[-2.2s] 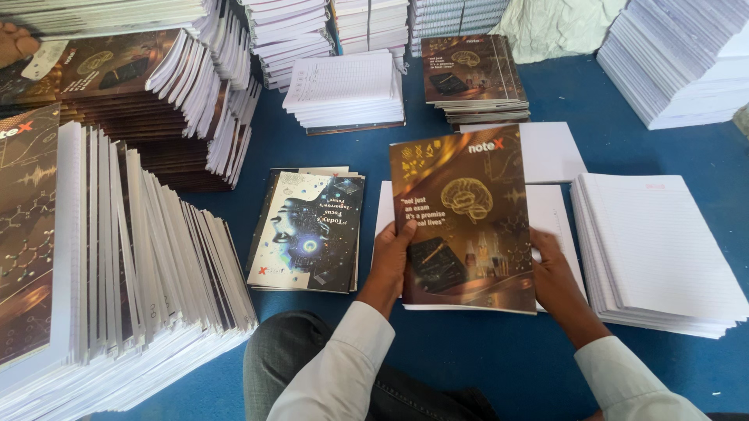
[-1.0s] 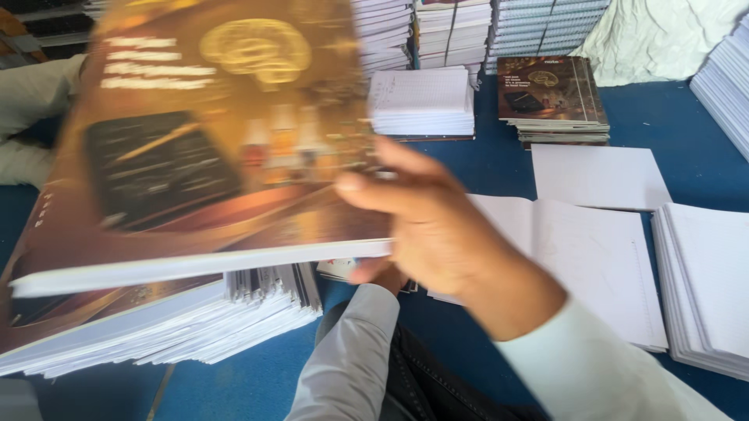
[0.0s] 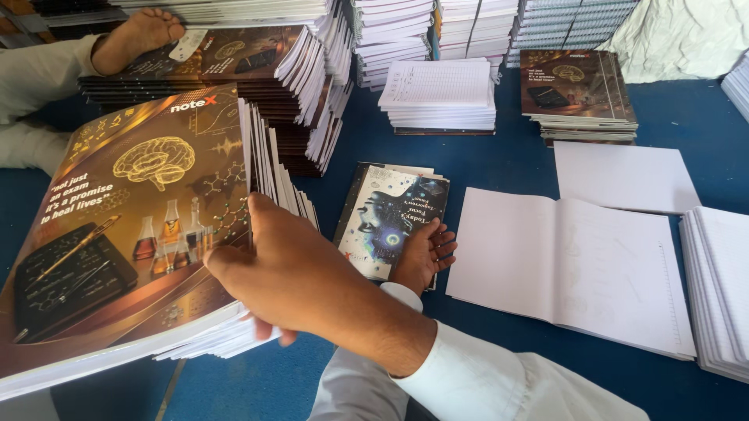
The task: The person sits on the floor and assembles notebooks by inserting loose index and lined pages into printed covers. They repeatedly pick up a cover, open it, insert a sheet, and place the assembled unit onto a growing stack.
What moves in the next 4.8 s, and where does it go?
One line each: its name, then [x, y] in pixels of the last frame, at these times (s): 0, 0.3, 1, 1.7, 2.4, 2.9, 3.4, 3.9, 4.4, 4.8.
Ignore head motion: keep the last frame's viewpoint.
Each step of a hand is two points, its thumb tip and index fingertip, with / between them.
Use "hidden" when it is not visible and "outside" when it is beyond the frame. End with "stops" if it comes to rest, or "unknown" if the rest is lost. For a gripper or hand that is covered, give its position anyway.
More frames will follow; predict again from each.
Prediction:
brown brain-cover notebook: [129, 222] [166, 204] stops
bunch of lined pages: [726, 281] [726, 281] [726, 281] [726, 281] [726, 281] [726, 281] [726, 281] [726, 281] outside outside
left hand: [433, 222]/[441, 231] [435, 222]/[441, 230] [455, 244]/[449, 247] [458, 245]/[454, 252] [462, 242]/[461, 248] [491, 239]/[476, 250] [482, 255]/[472, 257] [478, 257]/[468, 254] stops
right hand: [217, 255]/[242, 242] [248, 253]/[277, 226] [467, 287]/[475, 268] [459, 294]/[467, 287] [480, 271]/[499, 294] [488, 287]/[498, 293] [546, 281]/[556, 284] [720, 298]/outside [722, 308]/[746, 309] outside

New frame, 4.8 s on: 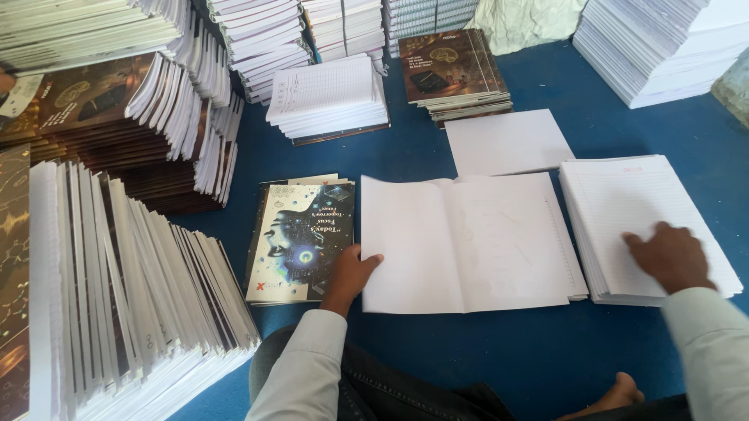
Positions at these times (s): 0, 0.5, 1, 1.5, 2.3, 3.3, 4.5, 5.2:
folded white index sheet: [456, 244] [457, 247] [454, 248] [454, 248] [454, 248] [454, 248] [434, 249] [431, 249]
bunch of lined pages: [641, 226] [638, 232] [623, 232] [627, 229] [600, 186] [545, 211] [529, 241] [518, 241]
left hand: [380, 256]/[374, 255] [371, 260]/[357, 250] [525, 248]/[523, 246] [570, 238]/[565, 237] [553, 210]/[552, 203] [492, 207]/[492, 207] [398, 247]/[385, 230] [388, 246]/[355, 232]
right hand: [627, 236]/[657, 239] [652, 248]/[694, 265] [621, 255]/[665, 261] [660, 232]/[681, 239] [632, 199]/[617, 207] [565, 216]/[573, 209] [543, 245]/[550, 230] [533, 246]/[538, 235]

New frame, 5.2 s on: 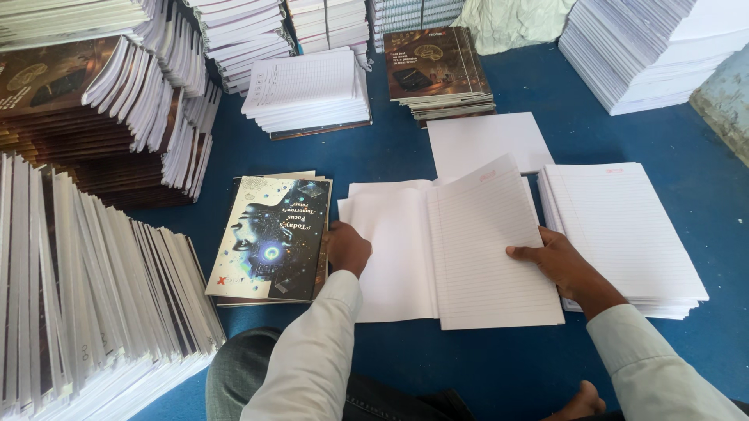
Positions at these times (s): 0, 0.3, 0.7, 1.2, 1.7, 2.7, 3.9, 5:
folded white index sheet: [410, 250] [409, 251] [402, 241] [474, 239] [466, 235] [463, 234] stops
bunch of lined pages: [493, 247] [492, 245] [494, 246] [532, 239] [525, 220] [526, 218] hidden hidden
left hand: [365, 246]/[332, 231] [358, 242]/[351, 238] [376, 207]/[390, 218] [423, 258]/[394, 235] [400, 223]/[411, 219] [403, 225]/[412, 221] [421, 233]/[425, 223] [342, 240]/[299, 221]
right hand: [510, 251]/[516, 239] [511, 250]/[517, 237] [510, 251]/[519, 239] [512, 247]/[509, 239] [498, 247]/[493, 231] [497, 247]/[493, 233] [501, 224]/[487, 222] [493, 252]/[488, 234]

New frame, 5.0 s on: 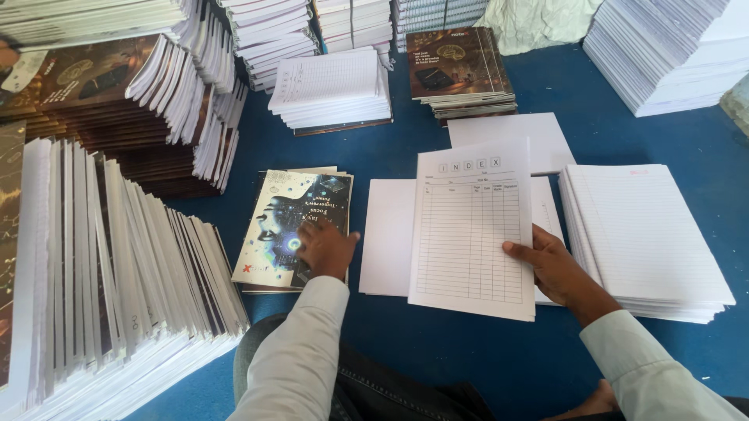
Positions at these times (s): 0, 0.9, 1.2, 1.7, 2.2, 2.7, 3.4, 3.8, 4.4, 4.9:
blue face-print notebook cover: [293, 228] [372, 202] [383, 207] [401, 232] [406, 235] [410, 241] [408, 229] [450, 221] [447, 216] [439, 215]
folded white index sheet: [473, 229] [539, 199] [536, 200] [537, 200] [538, 200] [549, 198] [555, 199] [514, 231] [515, 207] [510, 207]
left hand: [356, 233]/[315, 213] [354, 220]/[361, 211] [356, 212]/[366, 209] [372, 218]/[381, 208] [453, 291]/[433, 252] [453, 298]/[440, 268] [426, 248]/[429, 241] [452, 253]/[458, 242] [390, 210]/[384, 217] [383, 208]/[399, 205]
right hand: [506, 246]/[502, 230] [566, 220]/[564, 202] [563, 222]/[565, 205] [568, 222]/[570, 205] [569, 223]/[573, 205] [580, 220]/[583, 204] [581, 219]/[584, 205] [522, 239]/[521, 226] [507, 239]/[501, 225] [503, 241]/[492, 228]

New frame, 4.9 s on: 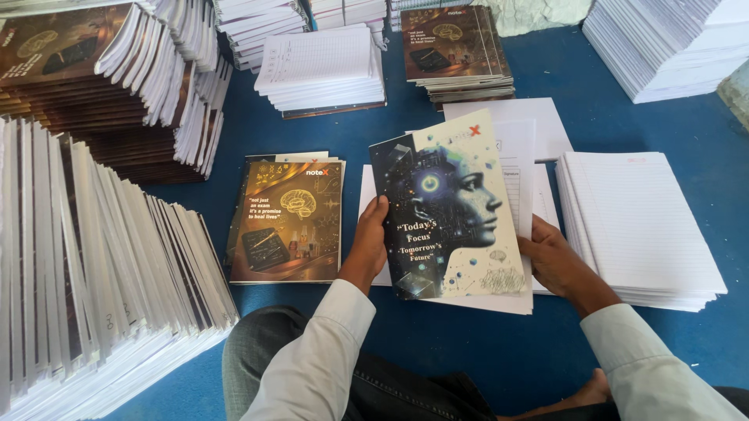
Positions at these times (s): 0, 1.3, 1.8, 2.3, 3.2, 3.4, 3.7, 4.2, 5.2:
blue face-print notebook cover: [445, 208] [460, 224] [458, 222] [441, 198] [356, 105] [226, 84] outside outside outside
left hand: [383, 199]/[399, 197] [394, 196]/[414, 195] [408, 202]/[415, 205] [390, 192]/[399, 194] [324, 207]/[338, 217] [328, 211]/[340, 216] [327, 224]/[337, 230] [328, 226]/[338, 231] [332, 230]/[340, 236]
right hand: [509, 235]/[496, 220] [502, 248]/[490, 236] [495, 249]/[485, 237] [522, 213]/[509, 213] [421, 207]/[401, 190] [274, 208]/[261, 180] outside outside outside/[93, 228]

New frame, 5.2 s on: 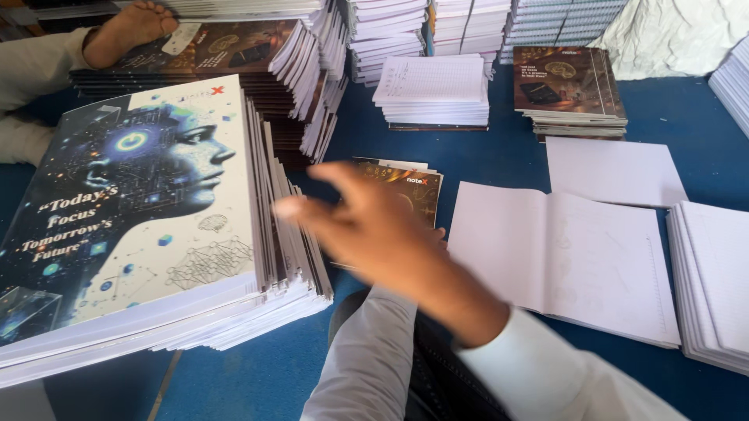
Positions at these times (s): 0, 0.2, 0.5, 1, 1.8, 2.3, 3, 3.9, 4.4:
bunch of lined pages: [720, 277] [720, 277] [720, 277] [720, 277] [720, 277] [720, 277] outside outside outside
left hand: [439, 225]/[441, 232] [448, 225]/[446, 233] [451, 239]/[449, 242] [458, 230]/[455, 237] [492, 241]/[476, 246] [477, 229]/[470, 238] [476, 232]/[474, 239] [476, 227]/[474, 232] [475, 227]/[478, 231]
right hand: [286, 209]/[317, 178] [400, 196]/[411, 179] [473, 263]/[485, 252] [478, 277]/[485, 291] [494, 278]/[505, 284] [666, 276]/[686, 272] [711, 291]/[735, 290] [717, 300]/outside outside

